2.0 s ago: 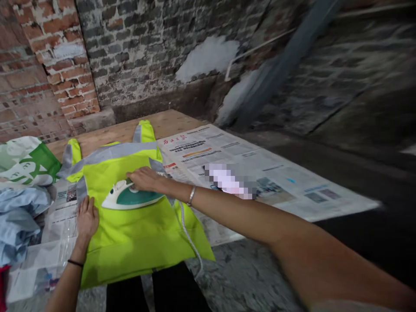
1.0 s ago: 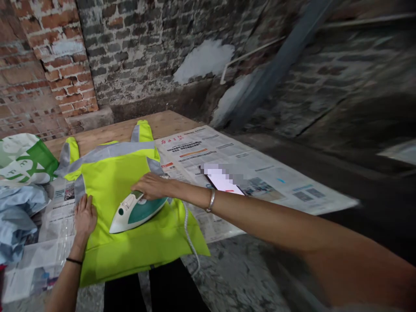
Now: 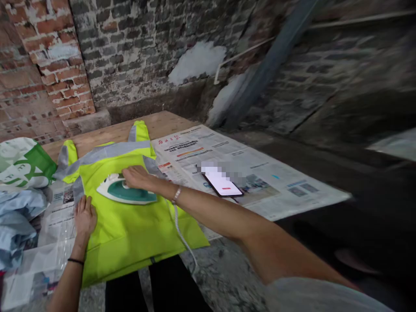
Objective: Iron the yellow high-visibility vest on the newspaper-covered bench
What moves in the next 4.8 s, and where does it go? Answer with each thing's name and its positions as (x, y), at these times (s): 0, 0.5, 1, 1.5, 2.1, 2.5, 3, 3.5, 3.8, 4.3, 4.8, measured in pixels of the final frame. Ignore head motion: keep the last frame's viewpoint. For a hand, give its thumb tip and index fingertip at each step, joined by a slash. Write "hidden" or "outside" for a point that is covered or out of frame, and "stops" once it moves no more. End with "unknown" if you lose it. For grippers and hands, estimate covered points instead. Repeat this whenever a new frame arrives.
white and teal steam iron: (127, 191) (127, 176) (122, 178) (130, 200) (122, 169) (130, 209) (123, 169) (127, 180) (136, 212) (122, 166) (125, 184)
right hand: (126, 181)/(125, 177) (126, 165)/(126, 164) (120, 172)/(120, 167) (129, 190)/(127, 184) (120, 162)/(119, 158) (129, 198)/(127, 192) (123, 161)/(121, 156) (127, 175)/(124, 170) (136, 200)/(133, 196) (120, 159)/(121, 155) (124, 176)/(125, 172)

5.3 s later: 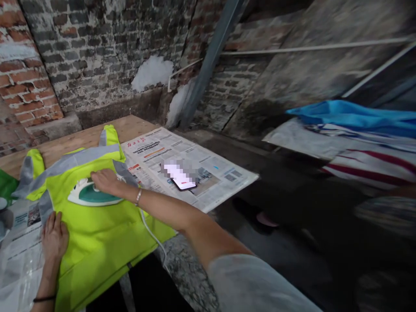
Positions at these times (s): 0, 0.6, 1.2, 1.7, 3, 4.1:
white and teal steam iron: (96, 193) (93, 185) (93, 187) (91, 182) (99, 205) (95, 193)
right hand: (95, 181)/(94, 180) (93, 178)/(91, 173) (92, 175)/(92, 176) (92, 175)/(89, 171) (98, 194)/(98, 189) (94, 183)/(94, 180)

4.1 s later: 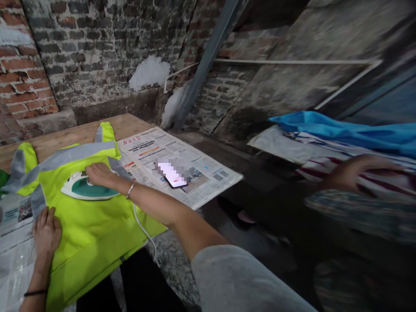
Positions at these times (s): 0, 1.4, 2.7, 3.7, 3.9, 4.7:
white and teal steam iron: (90, 188) (100, 215) (92, 207) (94, 210) (95, 206) (96, 202)
left hand: (54, 216)/(52, 208) (54, 220)/(53, 210) (54, 215)/(51, 207) (55, 214)/(52, 206) (56, 216)/(54, 208) (57, 224)/(56, 213)
right hand: (90, 178)/(89, 175) (101, 203)/(99, 196) (96, 190)/(91, 185) (94, 196)/(93, 193) stops

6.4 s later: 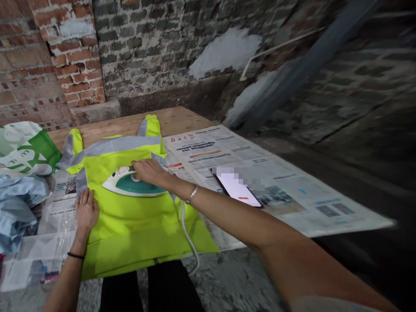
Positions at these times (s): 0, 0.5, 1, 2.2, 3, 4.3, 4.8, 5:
white and teal steam iron: (135, 183) (128, 168) (138, 199) (125, 159) (130, 190) (132, 181) (127, 163) (129, 174)
left hand: (93, 200)/(93, 191) (93, 200)/(93, 191) (92, 199)/(93, 191) (192, 269)/(184, 226) (193, 273)/(186, 225) (192, 270)/(185, 225) (191, 269)/(185, 225) (190, 268)/(184, 225)
right hand: (134, 173)/(134, 168) (128, 158)/(129, 153) (139, 188)/(135, 183) (125, 151)/(125, 147) (130, 180)/(127, 174) (132, 174)/(129, 167) (128, 154)/(127, 150) (128, 167)/(129, 161)

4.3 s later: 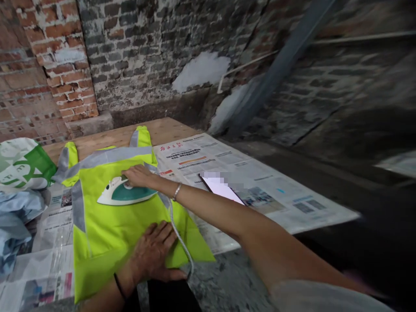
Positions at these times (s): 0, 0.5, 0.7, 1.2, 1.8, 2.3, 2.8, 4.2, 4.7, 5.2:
white and teal steam iron: (127, 192) (122, 174) (124, 184) (132, 205) (124, 174) (133, 213) (122, 170) (124, 173) (132, 213) (122, 174)
right hand: (126, 184)/(124, 177) (122, 166)/(121, 161) (123, 178)/(123, 172) (131, 193)/(127, 186) (123, 165)/(122, 162) (133, 202)/(128, 196) (123, 160)/(122, 159) (125, 163)/(124, 160) (133, 202)/(129, 196) (121, 166)/(121, 161)

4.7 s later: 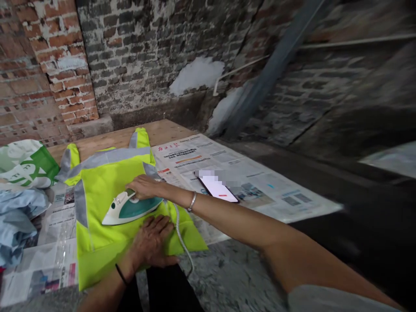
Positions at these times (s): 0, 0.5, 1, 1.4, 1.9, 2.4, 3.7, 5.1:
white and teal steam iron: (132, 208) (123, 173) (128, 189) (129, 197) (123, 171) (134, 210) (131, 206) (125, 179)
right hand: (133, 198)/(128, 193) (121, 165)/(121, 161) (127, 183)/(126, 177) (129, 188)/(125, 181) (123, 163)/(122, 159) (134, 198)/(130, 195) (133, 195)/(129, 189) (125, 172)/(122, 167)

